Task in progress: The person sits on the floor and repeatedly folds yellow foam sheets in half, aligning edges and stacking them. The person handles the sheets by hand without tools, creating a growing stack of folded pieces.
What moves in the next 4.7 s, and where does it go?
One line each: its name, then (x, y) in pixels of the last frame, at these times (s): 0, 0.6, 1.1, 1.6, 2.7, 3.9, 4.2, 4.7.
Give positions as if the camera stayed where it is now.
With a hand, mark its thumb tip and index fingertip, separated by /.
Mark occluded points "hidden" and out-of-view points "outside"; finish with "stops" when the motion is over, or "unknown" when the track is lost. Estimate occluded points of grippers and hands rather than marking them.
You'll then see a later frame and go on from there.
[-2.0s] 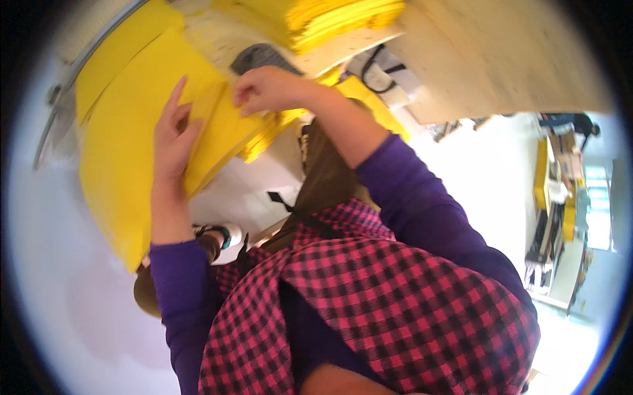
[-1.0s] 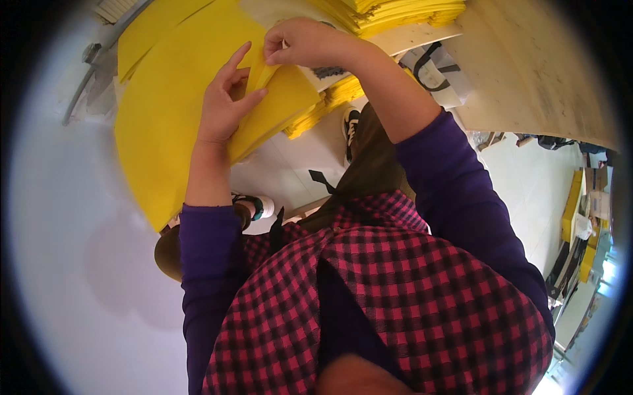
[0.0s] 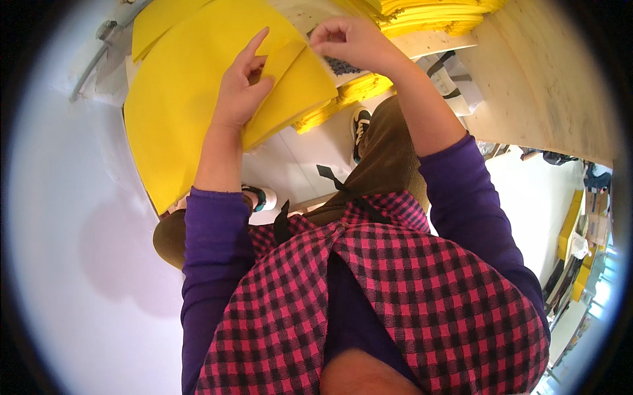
left hand: (270, 82)/(268, 34) (274, 79)/(271, 36) (277, 78)/(272, 36) (282, 81)/(269, 35) (272, 82)/(267, 34) (277, 80)/(271, 37) (285, 82)/(270, 35) (272, 81)/(270, 36)
right hand: (312, 53)/(311, 44) (315, 70)/(315, 65) (306, 60)/(308, 56) (288, 51)/(293, 45) (277, 45)/(281, 40) (307, 59)/(309, 55) (290, 52)/(294, 45) (318, 72)/(317, 63)

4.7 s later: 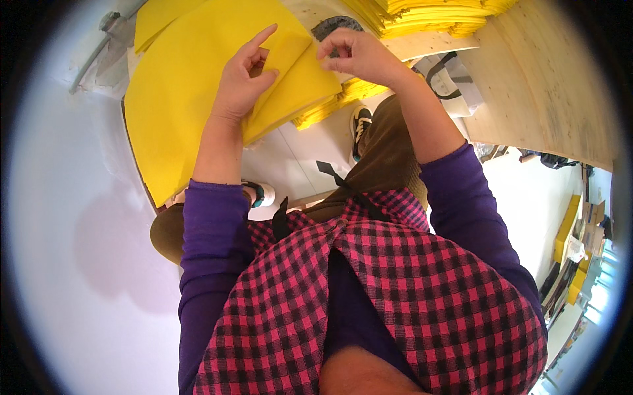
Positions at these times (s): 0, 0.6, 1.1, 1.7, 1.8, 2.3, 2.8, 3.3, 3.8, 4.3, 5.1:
right hand: (322, 67)/(322, 59) (332, 52)/(335, 50) (342, 48)/(347, 49) (325, 76)/(322, 70) (323, 74)/(321, 68) (320, 59)/(321, 55) (308, 51)/(310, 53) (283, 43)/(279, 47) (329, 79)/(323, 68) (318, 64)/(319, 60) (314, 53)/(316, 47)

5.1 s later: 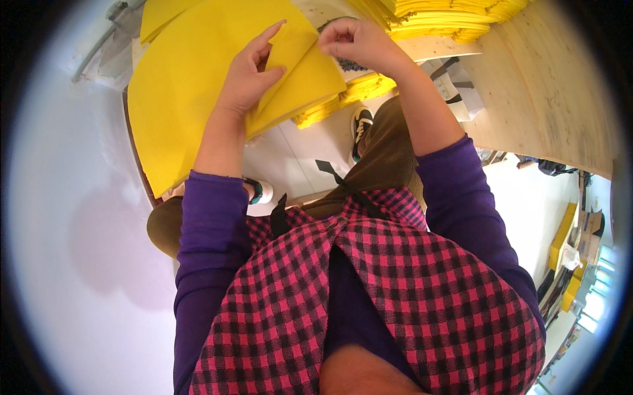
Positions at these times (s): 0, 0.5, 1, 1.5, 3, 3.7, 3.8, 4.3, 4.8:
right hand: (321, 51)/(323, 46) (325, 64)/(325, 58) (301, 46)/(304, 40) (332, 78)/(329, 69) (327, 54)/(317, 47) (326, 44)/(317, 38) (326, 43)/(317, 37) (312, 29)/(301, 24) (335, 66)/(333, 58)

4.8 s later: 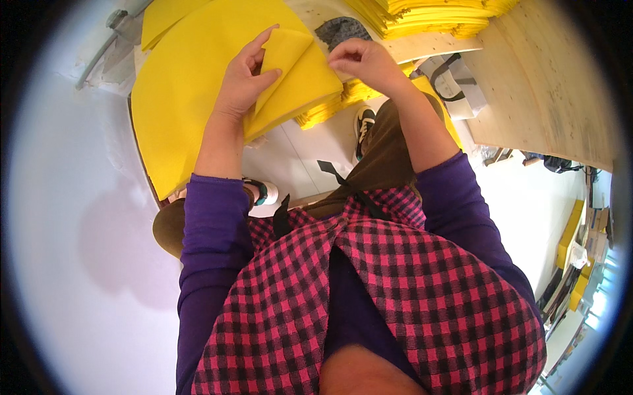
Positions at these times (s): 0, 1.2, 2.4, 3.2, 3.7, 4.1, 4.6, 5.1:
bunch of yellow sheets: (213, 77) (210, 79) (212, 74) (215, 73) (206, 84) (212, 78) (221, 66) (224, 66)
left hand: (281, 74)/(276, 30) (279, 72)/(273, 32) (286, 77)/(288, 31) (167, 169)/(158, 152) (145, 165)/(142, 157) (152, 154)/(151, 144) (146, 133)/(151, 124) (151, 132)/(152, 127)
right hand: (332, 67)/(330, 59) (324, 67)/(323, 63) (312, 59)/(308, 43) (316, 40)/(312, 33) (330, 42)/(325, 34) (323, 37)/(319, 31) (323, 29)/(322, 26) (325, 33)/(323, 27)

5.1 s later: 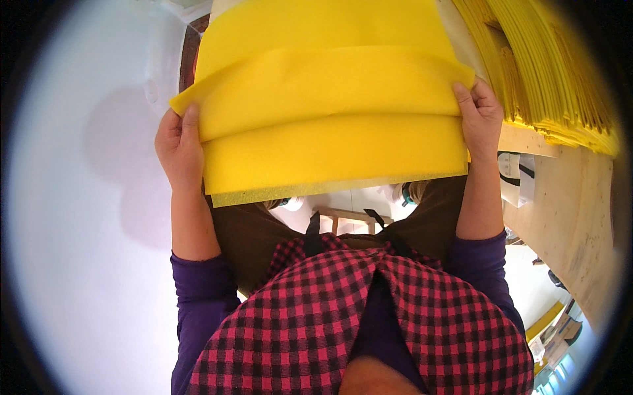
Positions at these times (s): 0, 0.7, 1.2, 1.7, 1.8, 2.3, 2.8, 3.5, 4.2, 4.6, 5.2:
bunch of yellow sheets: (324, 61) (330, 59) (332, 62) (331, 55) (329, 53) (328, 52) (328, 48) (327, 48) (324, 44) (324, 42) (339, 45)
left hand: (190, 106)/(194, 96) (188, 102)/(192, 93) (202, 100)/(205, 92) (210, 90)/(215, 85) (210, 89)/(215, 86) (211, 84)/(216, 78) (215, 81)/(217, 77) (400, 81)/(386, 42) unknown
right hand: (455, 85)/(454, 75) (464, 82)/(480, 66) (453, 88)/(467, 69) (451, 84)/(463, 63) (459, 80)/(472, 60) (262, 86)/(280, 30) (385, 67)/(417, 37) (382, 68)/(414, 37) (378, 65)/(409, 34) unknown

